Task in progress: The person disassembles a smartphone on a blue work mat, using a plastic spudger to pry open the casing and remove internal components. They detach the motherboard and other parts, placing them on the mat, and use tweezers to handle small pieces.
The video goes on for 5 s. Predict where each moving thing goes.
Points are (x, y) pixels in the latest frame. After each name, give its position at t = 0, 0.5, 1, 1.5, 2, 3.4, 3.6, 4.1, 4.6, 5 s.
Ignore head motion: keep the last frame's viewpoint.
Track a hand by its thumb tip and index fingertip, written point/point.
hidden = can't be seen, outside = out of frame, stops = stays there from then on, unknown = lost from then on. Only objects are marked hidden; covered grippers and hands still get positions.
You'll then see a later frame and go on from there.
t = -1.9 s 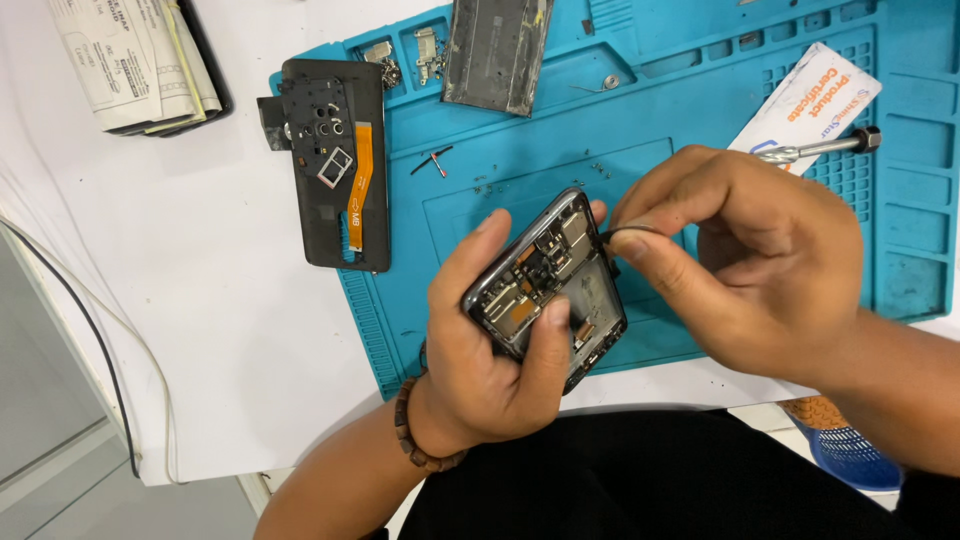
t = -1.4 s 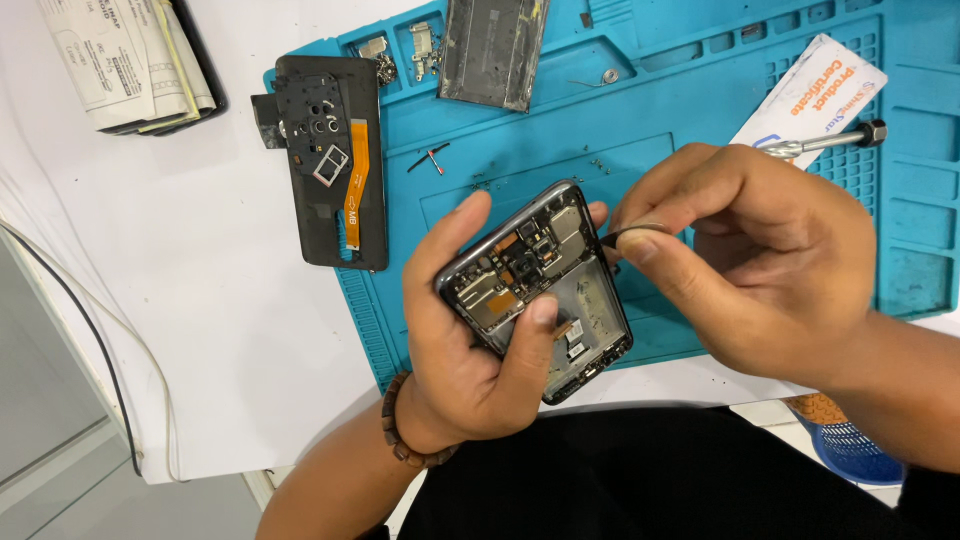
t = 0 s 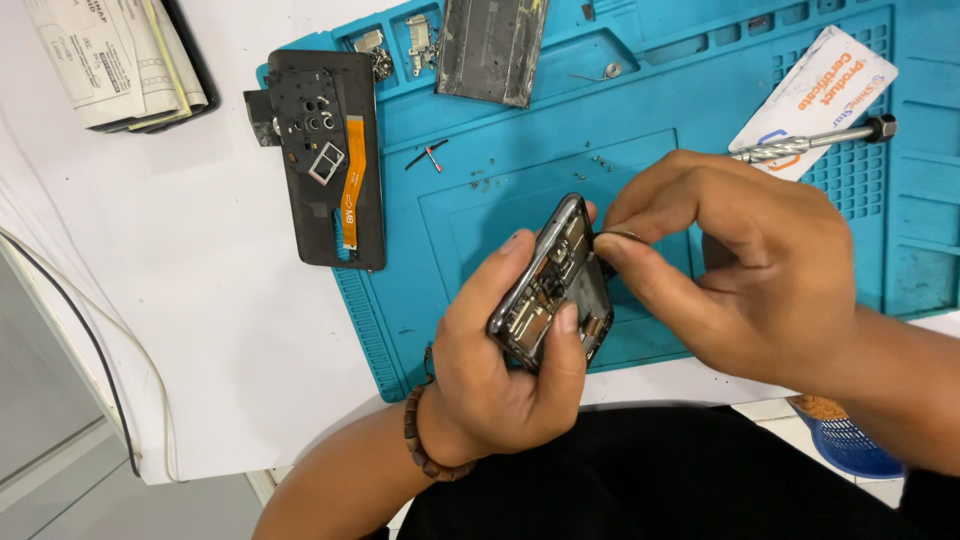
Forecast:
opened smartphone chassis: (555, 288) (554, 282) (551, 285) (550, 293) (548, 294) (520, 273) (527, 273) (537, 289) (564, 293) (565, 299)
phone motherboard: (546, 278) (545, 276) (544, 277) (540, 259) (539, 249) (515, 235) (521, 230) (546, 232) (616, 181) (604, 167)
metal opening pick: (615, 234) (620, 230) (628, 228) (635, 212) (627, 213) hidden (624, 150) stops
small camera module with copper connector: hidden hidden hidden hidden hidden (501, 201) (508, 196) (535, 194) hidden hidden
large square camera module: (550, 279) (552, 277) (550, 279) (542, 260) (542, 249) (512, 234) (521, 229) (546, 222) hidden hidden
left hand: (569, 321)/(511, 249) (563, 312)/(523, 238) (561, 315)/(515, 240) (560, 306)/(519, 208) (560, 297)/(522, 191) (523, 273)/(497, 165) (530, 272)/(499, 164) (539, 275)/(491, 154) (563, 283)/(523, 169) (564, 286)/(528, 175)
right hand: (603, 241)/(634, 247) (610, 236)/(636, 241) (622, 235)/(637, 236) (624, 223)/(632, 232) (618, 221)/(629, 236) (628, 149)/(628, 128) (641, 233)/(625, 185) (634, 252)/(610, 221) (679, 170)/(667, 142) (686, 137)/(664, 127)

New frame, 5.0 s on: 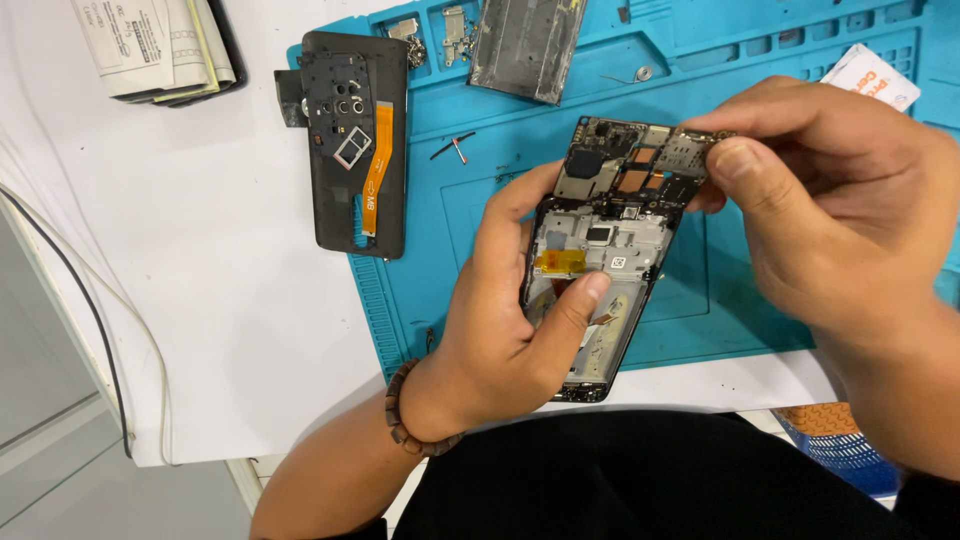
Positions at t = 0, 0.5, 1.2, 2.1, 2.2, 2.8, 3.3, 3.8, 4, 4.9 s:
opened smartphone chassis: (597, 291) (605, 294) (606, 297) (536, 262) (537, 262) (514, 271) (499, 278) (502, 284) (504, 284) (466, 266)
phone motherboard: (638, 165) (649, 165) (776, 80) (684, 112) (684, 114) (620, 231) (616, 243) (619, 245) (617, 246) (641, 225)
small camera module with copper connector: hidden hidden hidden hidden hidden (594, 188) (592, 207) (597, 207) (596, 208) (618, 184)
large square camera module: hidden hidden hidden hidden hidden (615, 225) (610, 242) (614, 243) (614, 243) (640, 217)
left hand: (598, 278)/(567, 167) (605, 285)/(577, 177) (608, 286)/(599, 188) (527, 232)/(507, 136) (528, 233)/(508, 137) (471, 220)/(482, 170) (455, 219)/(470, 184) (458, 228)/(474, 177) (458, 231)/(476, 178) (381, 196)/(450, 136)
right hand: (724, 139)/(701, 129) (737, 129)/(712, 116) (892, 66)/(839, 47) (780, 116)/(765, 90) (778, 118)/(764, 91) (694, 235)/(710, 241) (688, 276)/(705, 221) (696, 269)/(709, 225) (694, 253)/(714, 242) (718, 231)/(738, 243)

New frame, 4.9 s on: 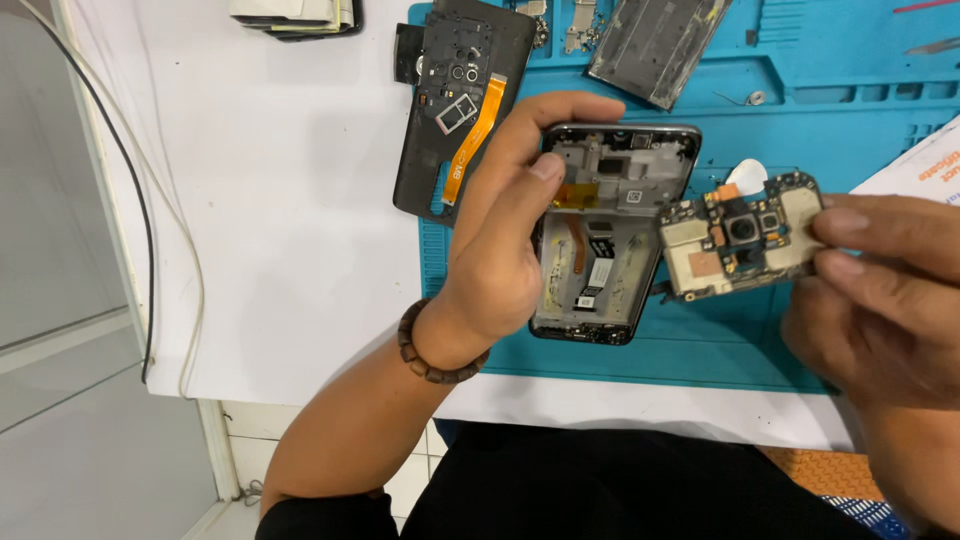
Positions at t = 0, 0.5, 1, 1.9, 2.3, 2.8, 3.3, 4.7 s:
opened smartphone chassis: (607, 235) (624, 244) (577, 220) (591, 206) (589, 164) stops
phone motherboard: (741, 237) (764, 228) (757, 175) (725, 200) (713, 212) (709, 243) (710, 248) (691, 221)
small camera module with copper connector: (726, 193) (757, 182) hidden hidden hidden hidden hidden hidden
large square camera module: (741, 229) (770, 218) hidden hidden hidden hidden hidden hidden
left hand: (549, 151)/(613, 109) (586, 190)/(608, 108) (558, 158)/(586, 76) (559, 146)/(560, 79) (644, 193)/(654, 133) (684, 232)/(694, 221) (684, 235)/(696, 220) (662, 223)/(663, 215)
right hand: (822, 254)/(845, 268) (869, 239)/(871, 277) (818, 206)/(843, 195) (797, 221)/(806, 204) (785, 238)/(799, 219) (753, 265)/(773, 245) (752, 271)/(771, 251) (734, 272)/(743, 237)

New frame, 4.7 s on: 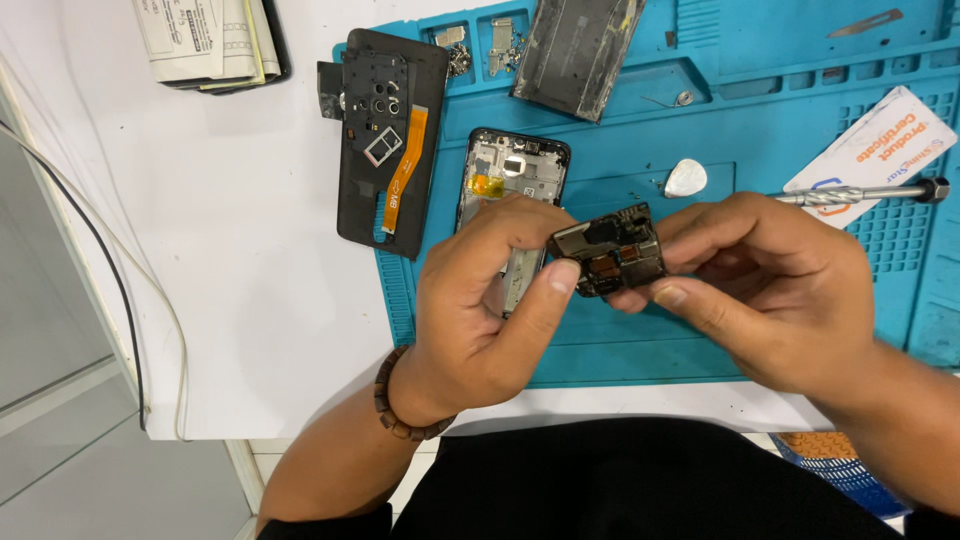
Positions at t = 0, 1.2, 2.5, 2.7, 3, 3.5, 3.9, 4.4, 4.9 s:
phone motherboard: (607, 251) (622, 263) (601, 251) (601, 249) (597, 249) (591, 253) (610, 239) (641, 263) (621, 261)
left hand: (566, 266)/(572, 253) (593, 272)/(600, 244) (584, 263)/(601, 219) (593, 263)/(598, 236) (591, 260)/(596, 239) (594, 258)/(589, 253) (567, 258)/(579, 194) (596, 287)/(594, 246) (574, 273)/(571, 214)
right hand: (661, 291)/(666, 256) (673, 278)/(667, 233) (670, 261)/(668, 240) (668, 263)/(669, 236) (666, 270)/(667, 241) (659, 280)/(659, 250) (665, 268)/(678, 242) (706, 270)/(714, 272) (680, 276)/(696, 272)

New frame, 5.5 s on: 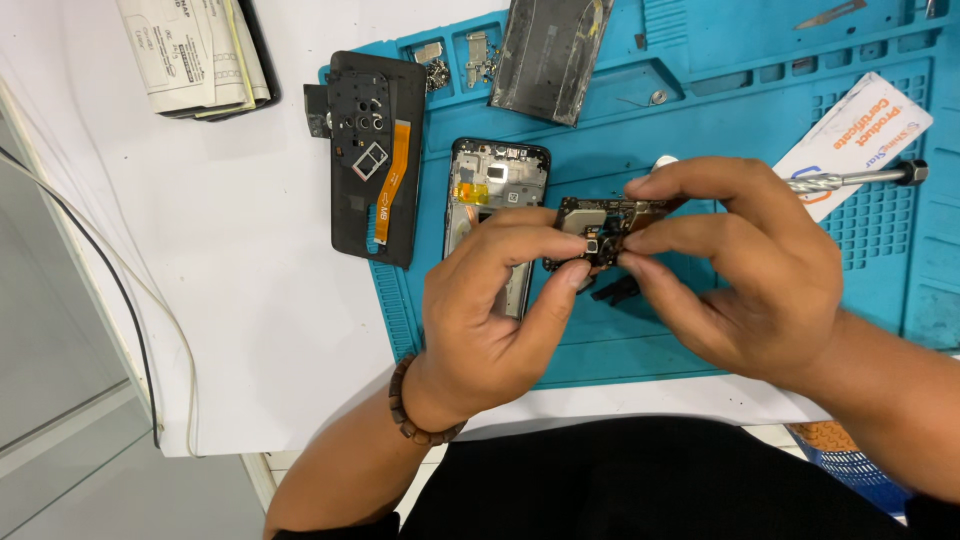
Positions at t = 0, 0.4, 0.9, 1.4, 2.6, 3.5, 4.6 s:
phone motherboard: (607, 233) (607, 228) (607, 224) (602, 228) (599, 228) (606, 213) (589, 197)
large square camera module: (609, 247) (605, 241) (604, 241) (608, 242) (598, 240) (612, 229) (601, 213)
left hand: (575, 265)/(575, 246) (570, 262)/(544, 237) (568, 250)/(550, 224) (574, 252)/(552, 223) (555, 242)/(528, 208) (585, 268)/(577, 217) (563, 243)/(554, 193)
right hand: (632, 256)/(643, 237) (629, 241)/(635, 230) (628, 241)/(627, 228) (633, 235)/(637, 231) (617, 250)/(633, 243) (631, 228)/(636, 218) (659, 213)/(652, 193)

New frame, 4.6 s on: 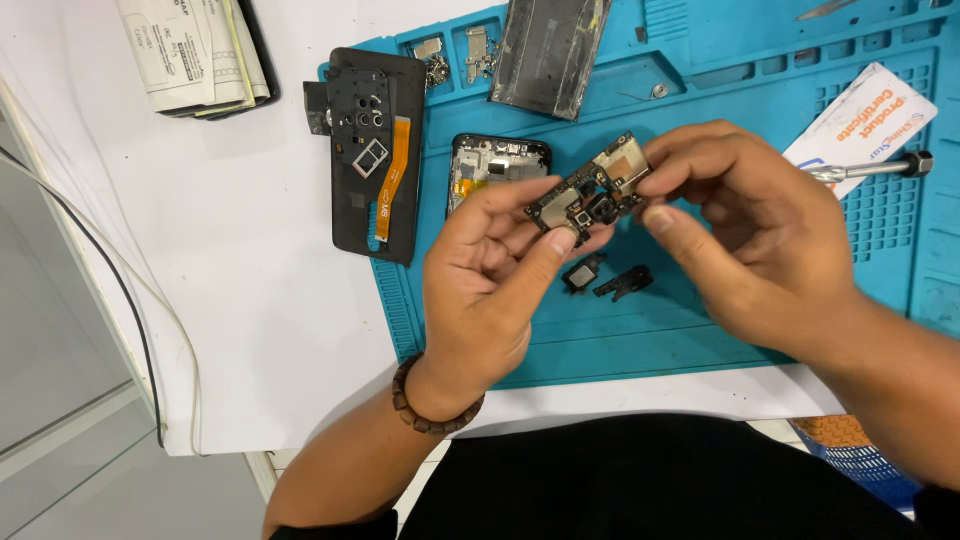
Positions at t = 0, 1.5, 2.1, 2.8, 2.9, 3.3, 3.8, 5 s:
phone motherboard: (591, 192) (520, 181) (539, 192) (565, 199) (566, 195) (581, 195) (579, 194) (548, 177)
small camera module with copper connector: hidden (678, 92) (719, 47) (688, 49) stops
large square camera module: (603, 207) (521, 201) (540, 216) (569, 217) (570, 217) (593, 222) (619, 253) (589, 248)
left hand: (565, 238)/(555, 187) (491, 210)/(477, 162) (515, 220)/(502, 173) (544, 225)/(532, 179) (545, 227)/(535, 180) (555, 223)/(550, 180) (558, 219)/(546, 179) (524, 206)/(513, 170)
right hand: (661, 207)/(653, 187) (695, 89)/(702, 92) (737, 48)/(743, 44) (596, 225)/(612, 189) (593, 227)/(607, 187) (606, 222)/(616, 202) (611, 226)/(624, 199) (582, 252)/(593, 232)

